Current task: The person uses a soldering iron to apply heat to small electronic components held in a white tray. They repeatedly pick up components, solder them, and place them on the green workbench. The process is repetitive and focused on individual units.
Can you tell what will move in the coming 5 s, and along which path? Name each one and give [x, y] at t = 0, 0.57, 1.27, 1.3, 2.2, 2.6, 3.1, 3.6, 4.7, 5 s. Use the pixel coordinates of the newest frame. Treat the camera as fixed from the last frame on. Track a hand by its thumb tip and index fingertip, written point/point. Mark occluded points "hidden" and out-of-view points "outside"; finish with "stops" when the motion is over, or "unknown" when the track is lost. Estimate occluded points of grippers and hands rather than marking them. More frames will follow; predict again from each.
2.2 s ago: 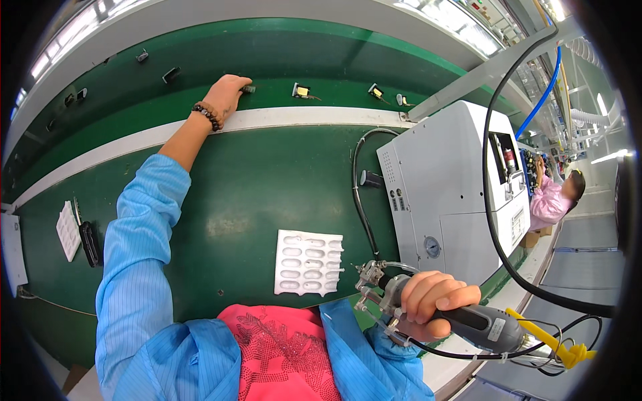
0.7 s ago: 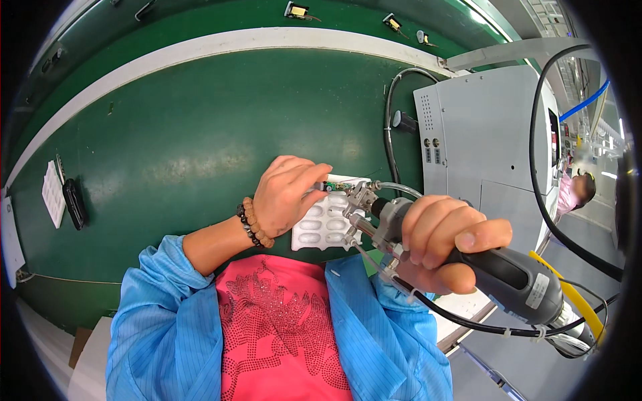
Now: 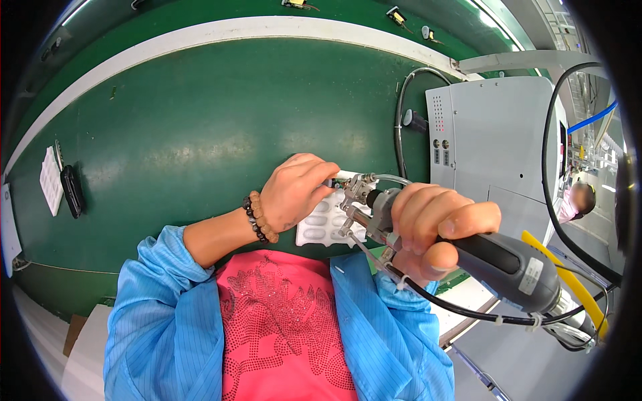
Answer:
gray electric screwdriver: [476, 253] [508, 322] [504, 308] [506, 308] [495, 299] [478, 262] [468, 250] [506, 314] [501, 315] [498, 319]
white slotted tray: [329, 211] [336, 215] [359, 217] [359, 217] [359, 217] [334, 211] [329, 211] [337, 205] stops
small black circuit board module: [339, 183] [366, 206] [88, 47] stops
small black circuit board module: [295, 3] [295, 3] outside outside [367, 194] [349, 181] [341, 183] [364, 195] outside outside
small black circuit board module: [397, 16] [397, 16] [397, 16] [397, 16] [397, 16] [397, 16] [397, 16] [397, 16] [337, 26] [366, 170]
left hand: [329, 190]/[337, 171] [338, 194]/[341, 178] outside [258, 0]/outside [327, 188]/[339, 169] [328, 190]/[336, 169] [327, 190]/[336, 170] [331, 187]/[339, 169] [318, 33]/[323, 16] [326, 165]/[344, 152]
right hand: [428, 285]/[449, 228] [506, 363]/[522, 320] [479, 335]/[494, 294] [480, 335]/[495, 294] [467, 331]/[487, 283] [437, 296]/[461, 240] [414, 281]/[439, 229] [507, 359]/[522, 316] [476, 348]/[494, 308] [465, 354]/[489, 311]

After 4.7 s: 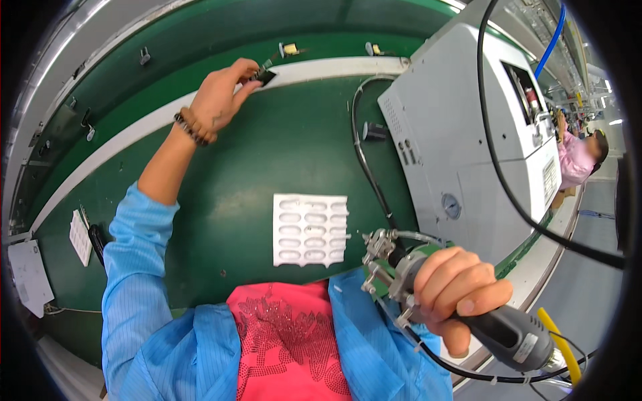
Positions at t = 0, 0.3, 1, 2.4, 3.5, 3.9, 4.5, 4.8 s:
gray electric screwdriver: [476, 316] [468, 322] [409, 260] [472, 311] [472, 306] [435, 264] [367, 226] [355, 229]
small black circuit board module: [263, 75] [306, 190] [311, 203] [272, 186] [116, 74] stops
small black circuit board module: [289, 49] [289, 49] [289, 49] [289, 49] [306, 197] [307, 204] [298, 201] [297, 203]
left hand: [258, 85]/[257, 69] [286, 196]/[296, 181] [303, 214]/[304, 197] [276, 194]/[272, 176] [293, 204]/[299, 190] [300, 217]/[304, 200] stops
right hand: [443, 361]/[464, 308] [428, 370]/[452, 313] [374, 311]/[397, 243] [492, 375]/[506, 315] [449, 364]/[465, 305] [399, 318]/[417, 250] [337, 283]/[355, 216] [315, 274]/[340, 219]

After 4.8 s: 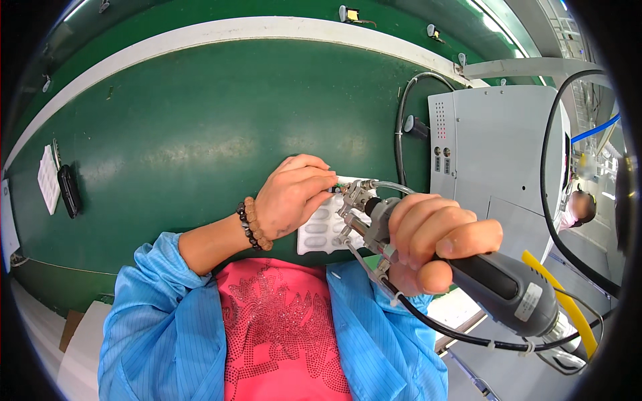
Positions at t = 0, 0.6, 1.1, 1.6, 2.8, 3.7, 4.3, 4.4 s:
gray electric screwdriver: [469, 269] [500, 343] [497, 335] [495, 341] [479, 267] [508, 332] [501, 326] [501, 326]
small black circuit board module: [342, 188] [359, 180] outside stops
small black circuit board module: [349, 14] [349, 14] [337, 10] [362, 36] [340, 188] [359, 207] outside outside
small black circuit board module: [433, 32] [433, 32] [433, 32] [433, 32] [433, 32] [433, 32] [433, 32] [372, 6]
left hand: [327, 198]/[336, 181] [316, 167]/[319, 147] [319, 16]/[328, 2] [341, 40]/[346, 28] [327, 196]/[336, 177] [328, 197]/[333, 176] [350, 10]/outside [353, 11]/outside
right hand: [421, 305]/[446, 249] [496, 387]/[517, 345] [478, 373]/[496, 331] [470, 382]/[491, 338] [452, 323]/[471, 245] [501, 384]/[520, 335] [479, 364]/[496, 323] [478, 364]/[495, 324]

